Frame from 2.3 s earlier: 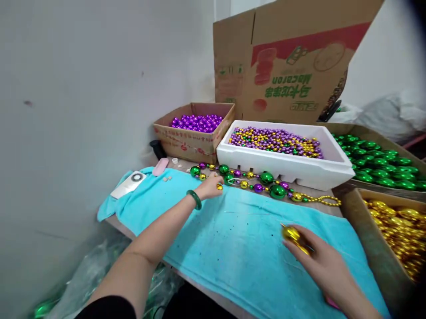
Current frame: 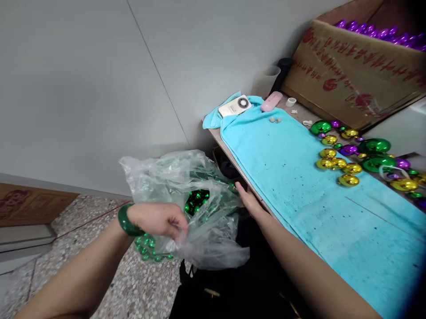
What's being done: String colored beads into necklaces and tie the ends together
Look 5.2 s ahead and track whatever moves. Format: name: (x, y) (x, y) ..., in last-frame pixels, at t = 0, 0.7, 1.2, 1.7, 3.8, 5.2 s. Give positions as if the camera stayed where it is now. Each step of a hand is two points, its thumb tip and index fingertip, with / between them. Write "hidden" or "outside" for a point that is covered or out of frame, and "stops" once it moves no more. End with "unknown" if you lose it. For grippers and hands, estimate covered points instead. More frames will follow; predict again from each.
clear plastic bag of green beads: (183, 208) (167, 188) (171, 172) (180, 183) (189, 184) (189, 184)
large green bead: hidden hidden hidden hidden (246, 163) (316, 167)
left hand: (184, 242)/(182, 249) (210, 186)/(209, 152) (215, 137)/(213, 131) (218, 173)/(218, 165) unknown
right hand: (236, 186)/(237, 183) (220, 35)/(211, 50) (221, 113)/(221, 111) (213, 166)/(203, 156) (247, 171)/(248, 152) (280, 193)/(279, 186)

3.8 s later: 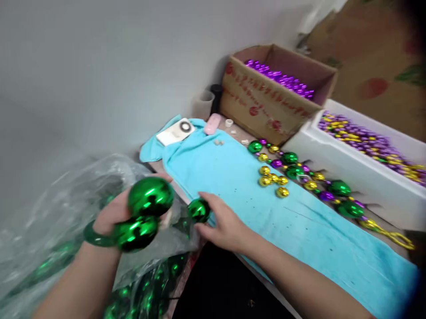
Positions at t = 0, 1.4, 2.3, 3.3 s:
large green bead: (198, 211) (257, 181) stops
right hand: (201, 224)/(198, 196) (240, 229)/(237, 218) (240, 229)/(237, 217) (244, 226)/(236, 219)

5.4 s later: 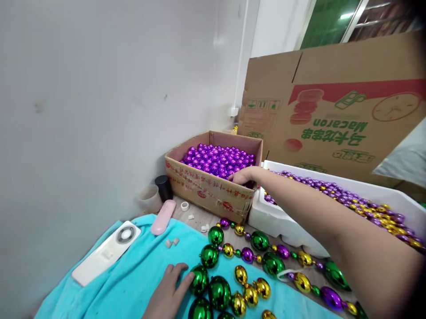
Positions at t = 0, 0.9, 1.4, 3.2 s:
three medium purple beads: hidden (287, 291) outside outside

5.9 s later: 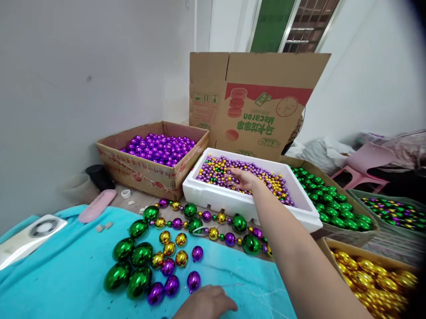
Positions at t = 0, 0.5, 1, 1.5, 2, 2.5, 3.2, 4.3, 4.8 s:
small purple beads: hidden (230, 177) (210, 235) (197, 231) (197, 257) (214, 269) hidden (211, 268) (211, 268)
left hand: outside/(238, 311) (202, 235)/(212, 230) (202, 218)/(210, 218) (191, 216)/(198, 217) (191, 237)/(202, 240) (203, 243)/(219, 247) (200, 305)/(205, 288) unknown
right hand: (231, 171)/(226, 171) (231, 171)/(223, 171) (216, 193)/(212, 190) (223, 207)/(221, 205) (211, 292)/(205, 279) (214, 254)/(210, 258) (206, 273)/(200, 255) (264, 176)/(267, 174) (270, 173)/(269, 176)

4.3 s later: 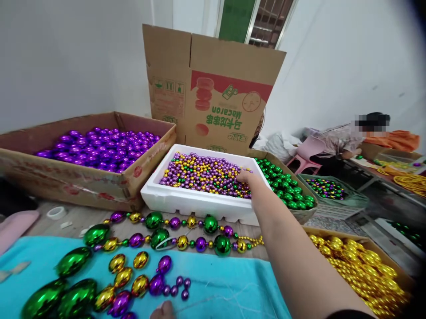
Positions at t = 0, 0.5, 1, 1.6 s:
small gold beads: hidden hidden (231, 217) (205, 286)
right hand: (233, 173)/(236, 171) (239, 170)/(238, 173) (235, 202)/(228, 205) (207, 260)/(197, 261)

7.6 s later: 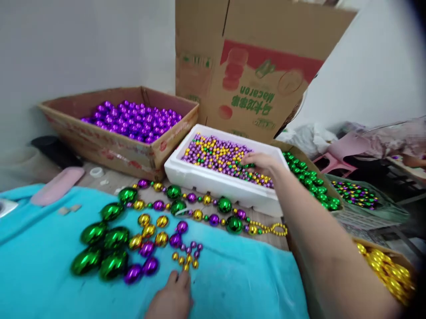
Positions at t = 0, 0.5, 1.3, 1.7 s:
small green beads: (246, 165) (211, 260) (208, 269) (211, 265)
right hand: (240, 164)/(241, 162) (204, 271)/(204, 268) (210, 260)/(208, 254) (214, 268)/(214, 260)

